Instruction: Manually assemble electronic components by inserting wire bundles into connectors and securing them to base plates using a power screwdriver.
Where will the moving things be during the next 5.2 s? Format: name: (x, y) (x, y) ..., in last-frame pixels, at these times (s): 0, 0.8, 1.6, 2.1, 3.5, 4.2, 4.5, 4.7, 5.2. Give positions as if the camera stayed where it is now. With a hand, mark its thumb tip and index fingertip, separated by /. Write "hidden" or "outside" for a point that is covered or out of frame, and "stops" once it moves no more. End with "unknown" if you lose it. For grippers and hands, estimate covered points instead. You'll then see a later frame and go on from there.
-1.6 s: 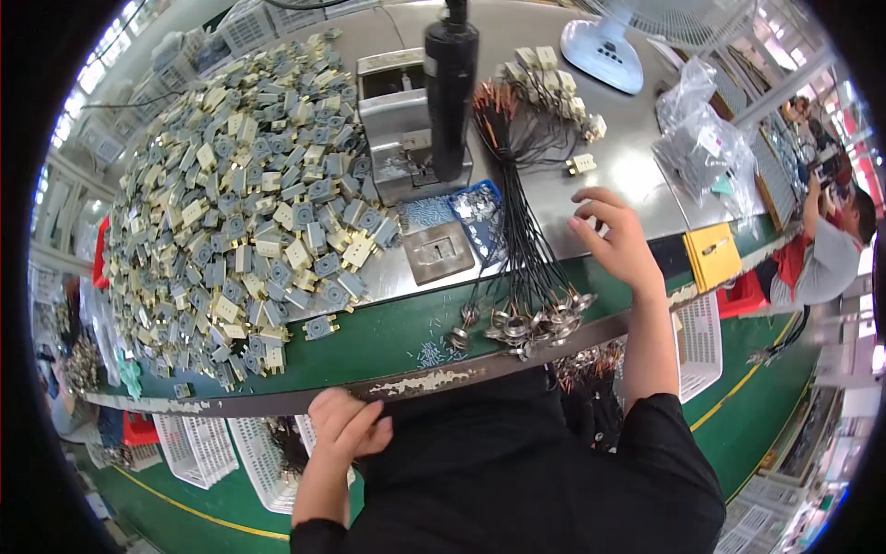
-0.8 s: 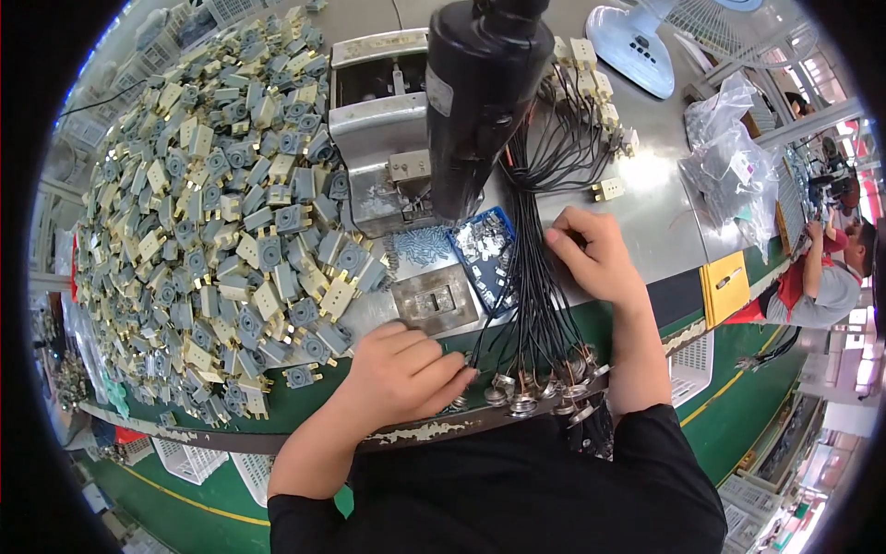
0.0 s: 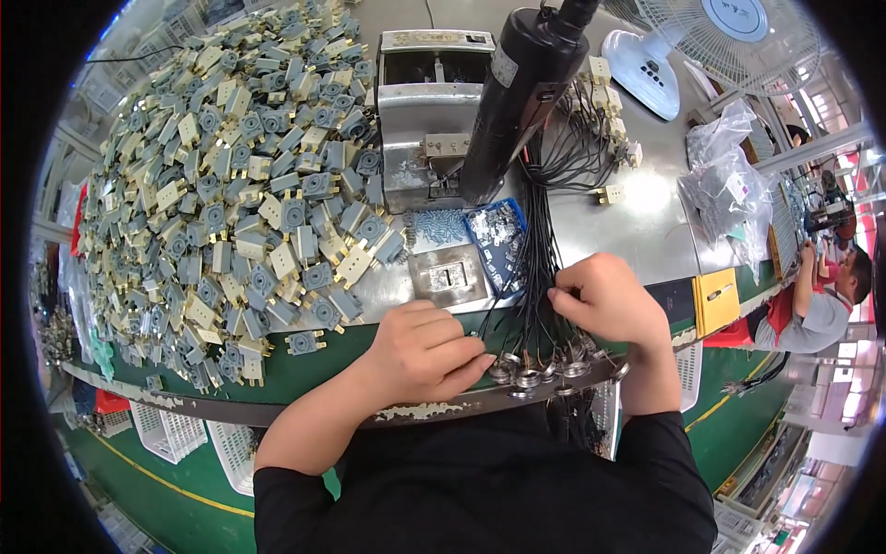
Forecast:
round metal capsule with black wire: hidden hidden (570, 357) (508, 327) (503, 271) (504, 277) (500, 278) (499, 279) (462, 278)
grey connector block with brass tabs: (303, 342) (303, 342) (303, 342) (303, 342) (310, 356) (315, 276) (307, 288) (295, 289) hidden
left hand: (482, 354)/(475, 349) (511, 377)/(489, 369) (533, 404)/(550, 346) (499, 331)/(493, 311) (316, 361)/(298, 345) (365, 322)/(358, 304) (321, 307)/(322, 295) (307, 311)/(308, 301) (480, 300)/(476, 281)
right hand: (556, 297)/(575, 301) (538, 245)/(556, 248) (564, 274)/(565, 273) (533, 254)/(546, 245) (523, 283)/(517, 273) (524, 285)/(518, 273) (524, 285)/(516, 275) (522, 283)/(513, 276) (492, 292)/(489, 284)

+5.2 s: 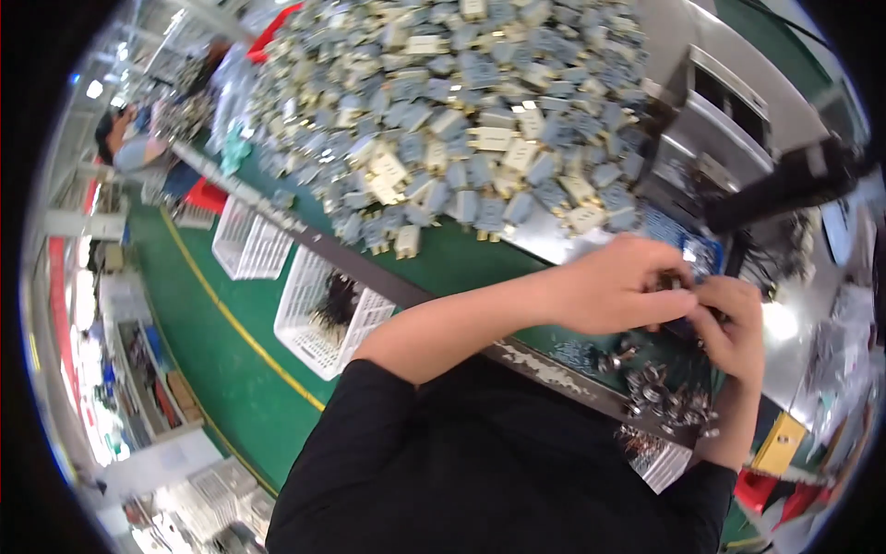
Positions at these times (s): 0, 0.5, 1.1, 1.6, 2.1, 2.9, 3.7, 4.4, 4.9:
round metal capsule with black wire: (671, 283) (669, 281) (654, 254) (640, 268) (660, 282) (644, 310) (661, 250) (654, 289) (657, 276)
left hand: (683, 308)/(679, 292) (689, 301)/(673, 296) (664, 281)/(669, 262) (645, 266)/(636, 262) (658, 272)/(675, 275) (634, 339)/(642, 303) (642, 242)/(659, 237) (651, 294)/(656, 294) (655, 290)/(658, 268)
right hand: (684, 308)/(686, 300) (688, 309)/(689, 295) (678, 302)/(677, 286) (675, 291)/(678, 275) (689, 292)/(691, 283) (668, 316)/(685, 315) (679, 293)/(675, 251) (684, 319)/(674, 286) (690, 295)/(674, 266)

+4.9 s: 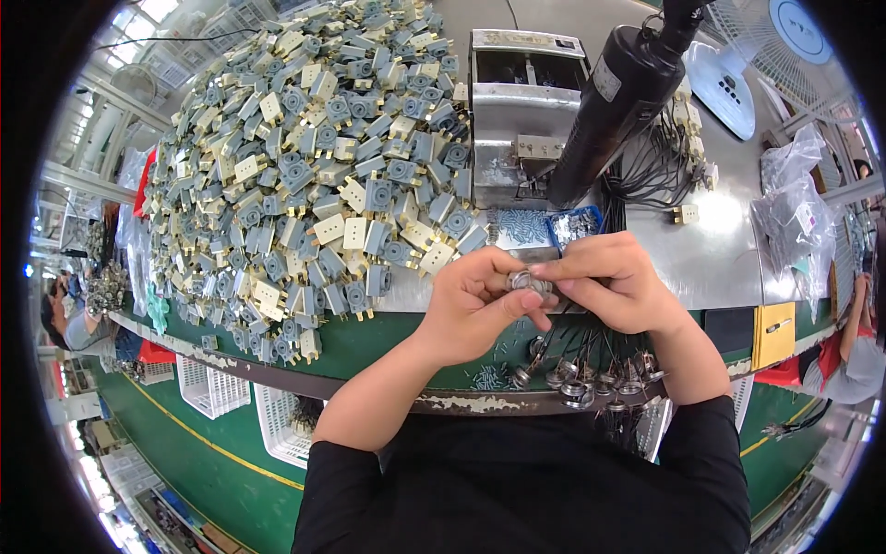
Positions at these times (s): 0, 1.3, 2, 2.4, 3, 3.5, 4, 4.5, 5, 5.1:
round metal capsule with black wire: (526, 284) (576, 276) (576, 272) (530, 291) (525, 302) (556, 278) (596, 262) (591, 272) (597, 261) (601, 260)
grey connector block with brass tabs: hidden (261, 382) (227, 359) (308, 292) (501, 258) (497, 260) (534, 277) stops
left hand: (531, 296)/(528, 273) (268, 365)/(253, 360) (228, 372)/(225, 359) (286, 322)/(307, 224) (502, 282)/(483, 221) (503, 291)/(489, 229) (532, 293)/(528, 278) (503, 262)/(508, 245) (469, 253)/(465, 239) (462, 256)/(460, 238)
right hand: (569, 285)/(536, 268) (593, 264)/(594, 253) (597, 240)/(592, 225) (584, 247)/(587, 236) (585, 253)/(588, 244) (602, 249)/(608, 240) (610, 261)/(596, 248) (609, 264)/(594, 250) (611, 256)/(600, 246) (613, 256)/(603, 246)

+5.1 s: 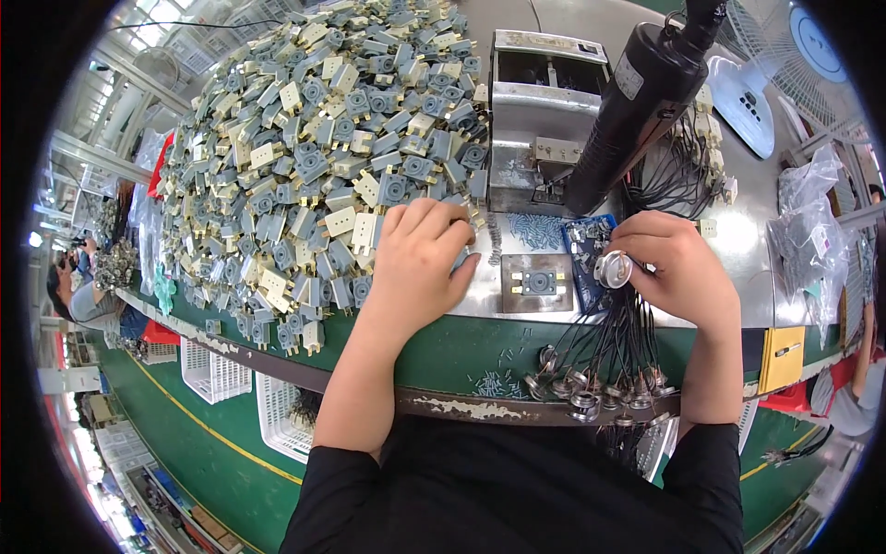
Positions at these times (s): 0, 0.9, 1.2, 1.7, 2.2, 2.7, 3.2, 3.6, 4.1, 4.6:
round metal capsule with black wire: (613, 269) (574, 295) (546, 308) (520, 298) stops
tangled bunch of metal springs: (494, 238) (465, 234) (450, 232) (503, 259) (509, 259) (483, 253) (486, 256) (484, 260) (491, 256) (503, 252)
left hand: (471, 257)/(471, 238) (471, 234)/(469, 221) (426, 204)/(445, 207) (497, 243)/(493, 247) (503, 257)/(508, 251) (496, 262)/(491, 231) (502, 262)/(494, 235) (495, 262)/(490, 237) (505, 262)/(504, 244) (503, 263)/(504, 245)
right hand: (626, 266)/(615, 254) (611, 286)/(594, 277) (589, 309)/(582, 298) (540, 276)/(527, 241) (527, 276)/(519, 251) (522, 263)/(530, 250) (531, 253)/(526, 239) (535, 253)/(550, 258) (525, 256)/(528, 245) (527, 253)/(539, 250)

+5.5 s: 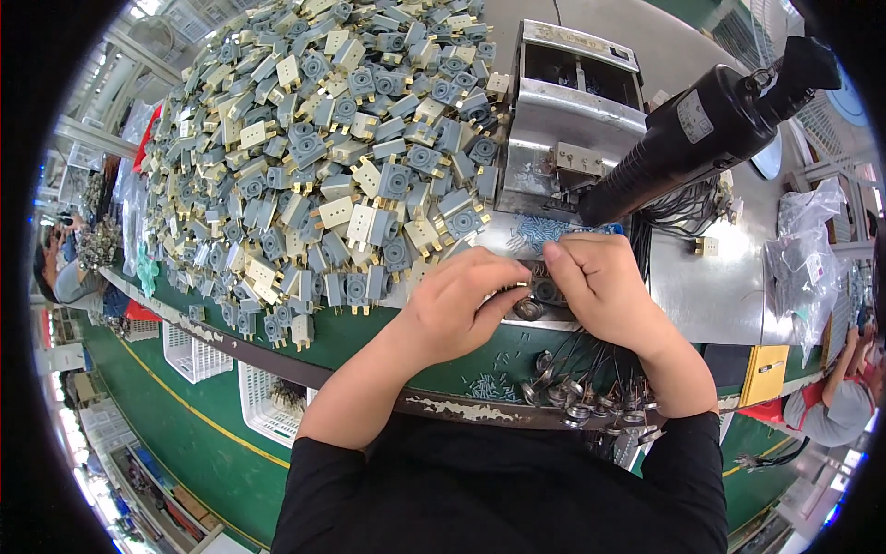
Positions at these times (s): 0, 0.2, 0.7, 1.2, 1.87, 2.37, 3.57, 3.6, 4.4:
tangled bunch of metal springs: (509, 287) (514, 280) (525, 265) (524, 266) (521, 267) (536, 287) (504, 256) (505, 257) (491, 252)
left hand: (518, 286)/(520, 253) (523, 283)/(532, 264) (514, 271)/(513, 265) (459, 236)/(465, 212) (518, 280)/(506, 264) (523, 297)/(520, 294) (511, 262)/(507, 247) (514, 264)/(510, 250) (495, 265)/(479, 237)
right hand: (542, 253)/(566, 274) (537, 257)/(562, 284) (536, 278)/(528, 254) (540, 262)/(541, 249) (541, 277)/(539, 257) (541, 267)/(561, 294) (542, 262)/(536, 239) (541, 266)/(532, 242) (547, 260)/(552, 258)

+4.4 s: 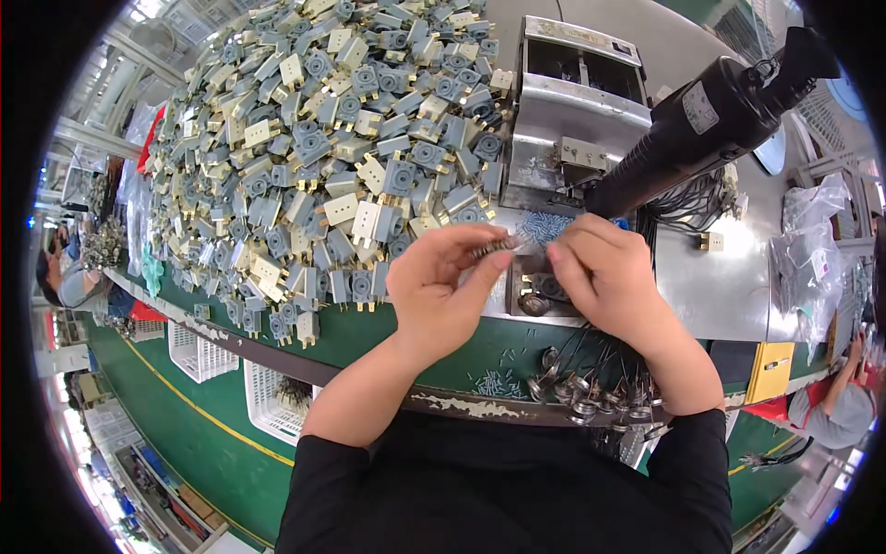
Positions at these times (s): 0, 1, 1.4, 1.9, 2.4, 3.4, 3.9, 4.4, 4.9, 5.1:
tangled bunch of metal springs: (496, 247) (466, 223) (458, 215) (478, 212) (475, 220) (491, 229) (484, 228) (508, 242) (511, 247) (481, 224)
left hand: (500, 260)/(483, 232) (479, 237)/(461, 212) (472, 218)/(459, 192) (484, 220)/(473, 193) (478, 236)/(457, 209) (481, 236)/(466, 212) (470, 242)/(448, 212) (493, 250)/(508, 245) (489, 258)/(497, 244) (472, 236)/(476, 218)
right hand: (552, 254)/(557, 253) (551, 257)/(560, 252) (514, 253)/(512, 230) (512, 221)/(512, 201) (504, 212)/(524, 228) (504, 242)/(501, 218) (519, 238)/(518, 218) (520, 250)/(514, 232) (529, 255)/(520, 236) (532, 258)/(531, 238)

